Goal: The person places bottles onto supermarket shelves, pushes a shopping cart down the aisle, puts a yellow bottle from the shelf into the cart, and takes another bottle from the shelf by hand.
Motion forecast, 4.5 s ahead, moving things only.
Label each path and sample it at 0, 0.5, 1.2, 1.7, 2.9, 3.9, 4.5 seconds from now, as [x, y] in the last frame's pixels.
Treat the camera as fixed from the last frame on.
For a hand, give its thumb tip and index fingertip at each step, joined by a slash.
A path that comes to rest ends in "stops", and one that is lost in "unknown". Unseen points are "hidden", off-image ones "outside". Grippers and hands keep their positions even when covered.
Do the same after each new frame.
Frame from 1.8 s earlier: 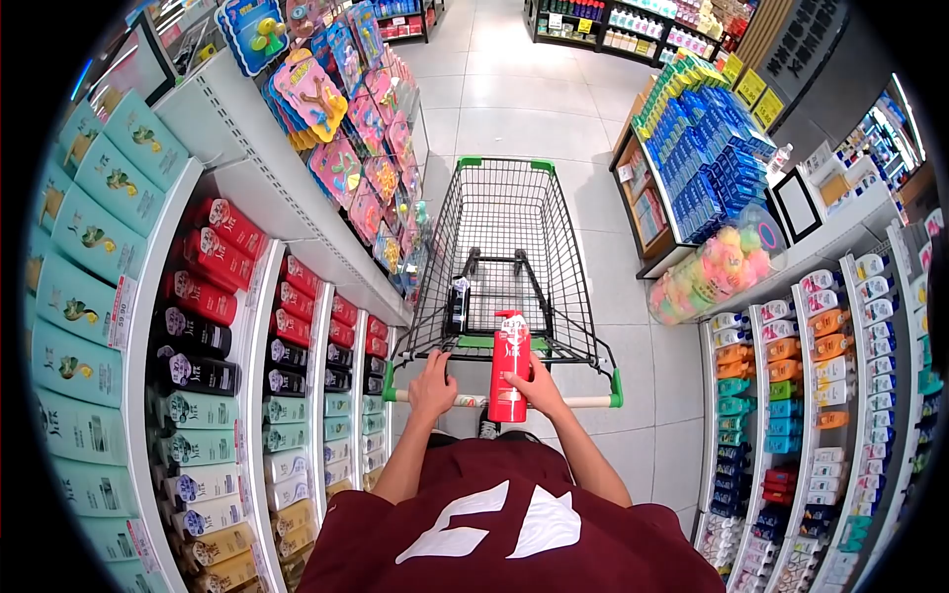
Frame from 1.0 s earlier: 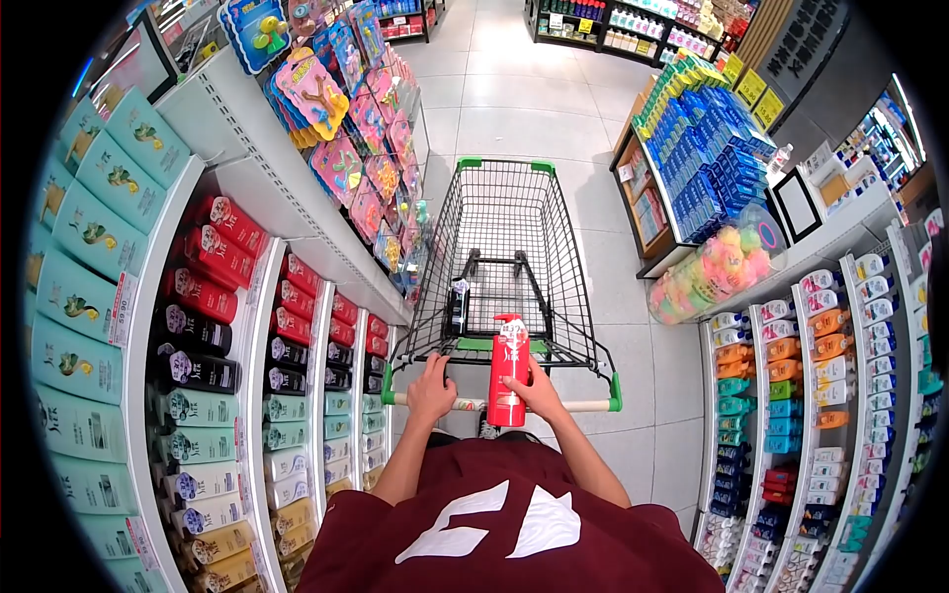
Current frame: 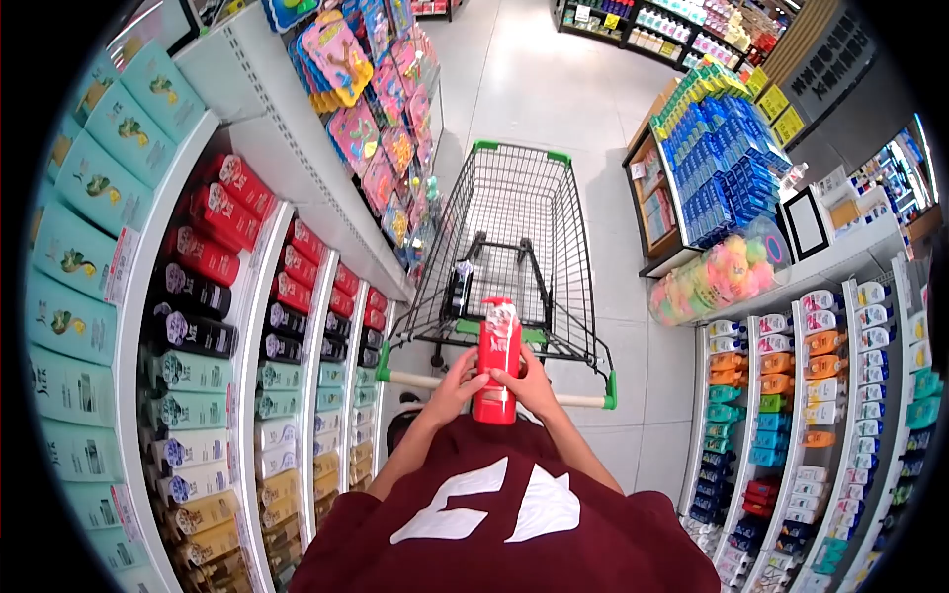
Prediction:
red pump shampoo bottle: [497, 363] [425, 398] [396, 380] [368, 343] [223, 270] [216, 249] [217, 252]
left hand: [480, 374]/[475, 348] [388, 378]/[459, 377] [364, 385]/[419, 357] [351, 362]/[339, 336] [229, 274]/[197, 281] [225, 254]/[201, 258] [260, 282]/[235, 270]
right hand: [494, 372]/[507, 341] [485, 381]/[474, 354] [451, 387]/[435, 353] [395, 391]/[388, 325] [230, 300]/[226, 255] [223, 279]/[229, 249] [446, 307]/[456, 291]

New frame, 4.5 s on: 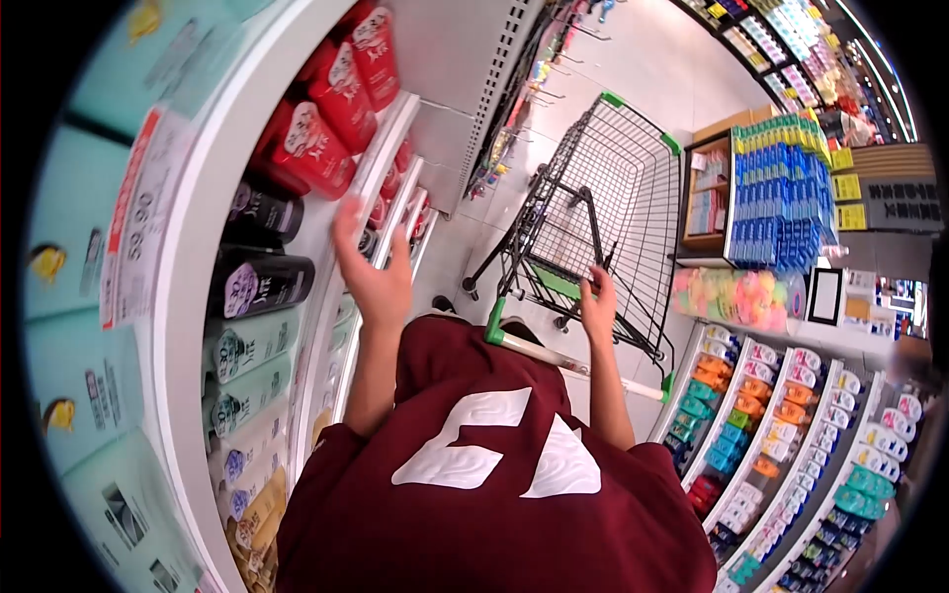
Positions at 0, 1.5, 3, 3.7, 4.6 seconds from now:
black pump shampoo bottle: [538, 223] [538, 223] [554, 227] [666, 268] [634, 332]
wire shopping cart with green trim: [596, 230] [587, 228] [593, 213] [606, 212] [621, 223]
left hand: [402, 227]/[360, 201] [528, 236]/[523, 233] [540, 234]/[536, 233] [542, 219]/[534, 210] [573, 312]/[579, 292]
right hand: [577, 283]/[587, 268] [547, 272]/[548, 272] [542, 232]/[546, 233] [657, 283]/[649, 279] [630, 324]/[628, 318]

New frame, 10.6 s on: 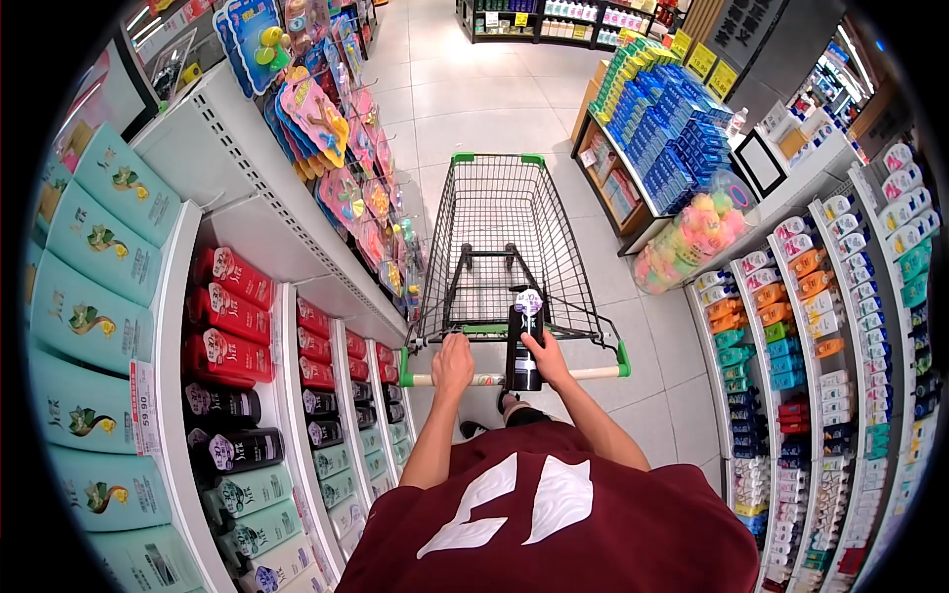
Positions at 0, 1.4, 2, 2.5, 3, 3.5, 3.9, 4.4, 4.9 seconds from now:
black pump shampoo bottle: [525, 341] [484, 376] [433, 403] [388, 407] [312, 414] [236, 391] [237, 410] stops
wire shopping cart with green trim: [503, 264] [494, 276] [494, 276] [494, 276] [494, 276] [494, 276] [494, 276] [494, 276] [496, 288]
left hand: [465, 343]/[464, 345] [457, 387]/[474, 376] [412, 416]/[446, 402] [402, 448]/[365, 426] [320, 457]/[275, 448] [366, 479]/[344, 466] [395, 486]/[388, 474] [392, 482]/[386, 473] [401, 422]/[400, 421]
right hand: [523, 336]/[524, 332] [480, 387]/[487, 357] [462, 433]/[448, 380] [409, 429]/[388, 391] [314, 449]/[295, 387] [240, 428]/[228, 374] [226, 430]/[217, 378] [257, 411]/[236, 381] [574, 337]/[581, 321]

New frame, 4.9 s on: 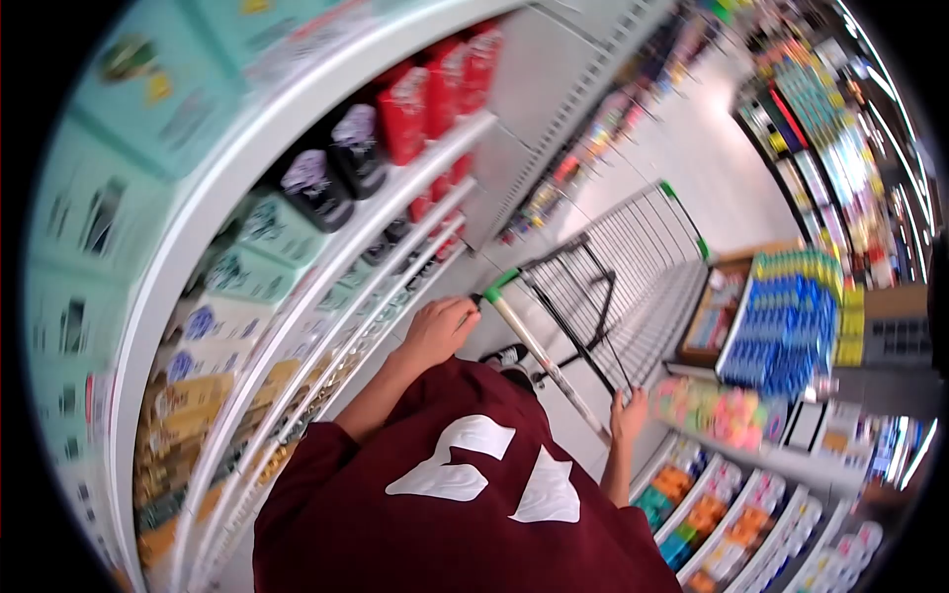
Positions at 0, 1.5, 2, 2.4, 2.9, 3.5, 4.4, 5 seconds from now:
wire shopping cart with green trim: [608, 296] [651, 334] [650, 347] [646, 367] [629, 402] [614, 429] [599, 446] [567, 479]
left hand: [478, 317]/[473, 315] [574, 386]/[576, 369] [586, 419]/[587, 403] [592, 444]/[593, 429] [585, 484]/[584, 471] [588, 513]/[584, 502] [579, 523]/[572, 514] [567, 548]/[558, 544]
right hand: [619, 389]/[633, 383] [645, 442]/[658, 423] [661, 451]/[669, 432] [669, 458]/[674, 440] [668, 471]/[672, 454] [673, 473]/[672, 459] [667, 479]/[665, 464] [652, 493]/[647, 483]

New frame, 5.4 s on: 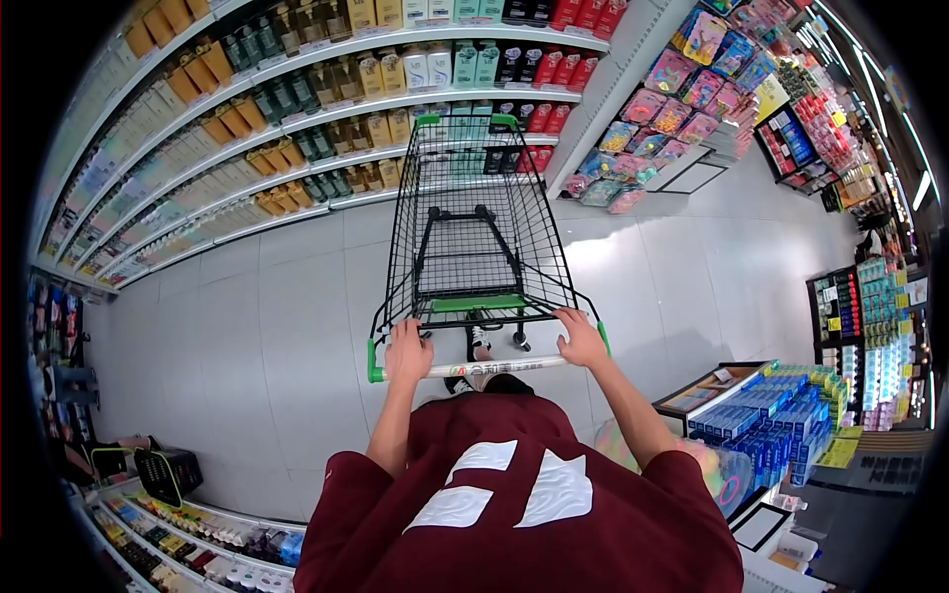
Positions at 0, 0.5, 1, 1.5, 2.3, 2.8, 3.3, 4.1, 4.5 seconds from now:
wire shopping cart with green trim: [472, 237] [412, 239] [363, 245] [325, 239] [286, 240] [248, 249] [205, 249] [169, 256] [151, 254]
left hand: [425, 343]/[418, 326] [400, 359]/[387, 344] [383, 366]/[368, 355] [373, 355]/[357, 348] [340, 342]/[325, 341] [292, 338]/[280, 339] [258, 319]/[245, 320] [210, 296]/[204, 300] [185, 287]/[181, 292]
right hand: [562, 338]/[557, 313] [532, 316]/[518, 291] [497, 286]/[480, 268] [460, 244]/[440, 233] [390, 213]/[372, 210] [336, 214]/[320, 213] [288, 202]/[272, 203] [232, 193]/[223, 197] [204, 193]/[195, 200]

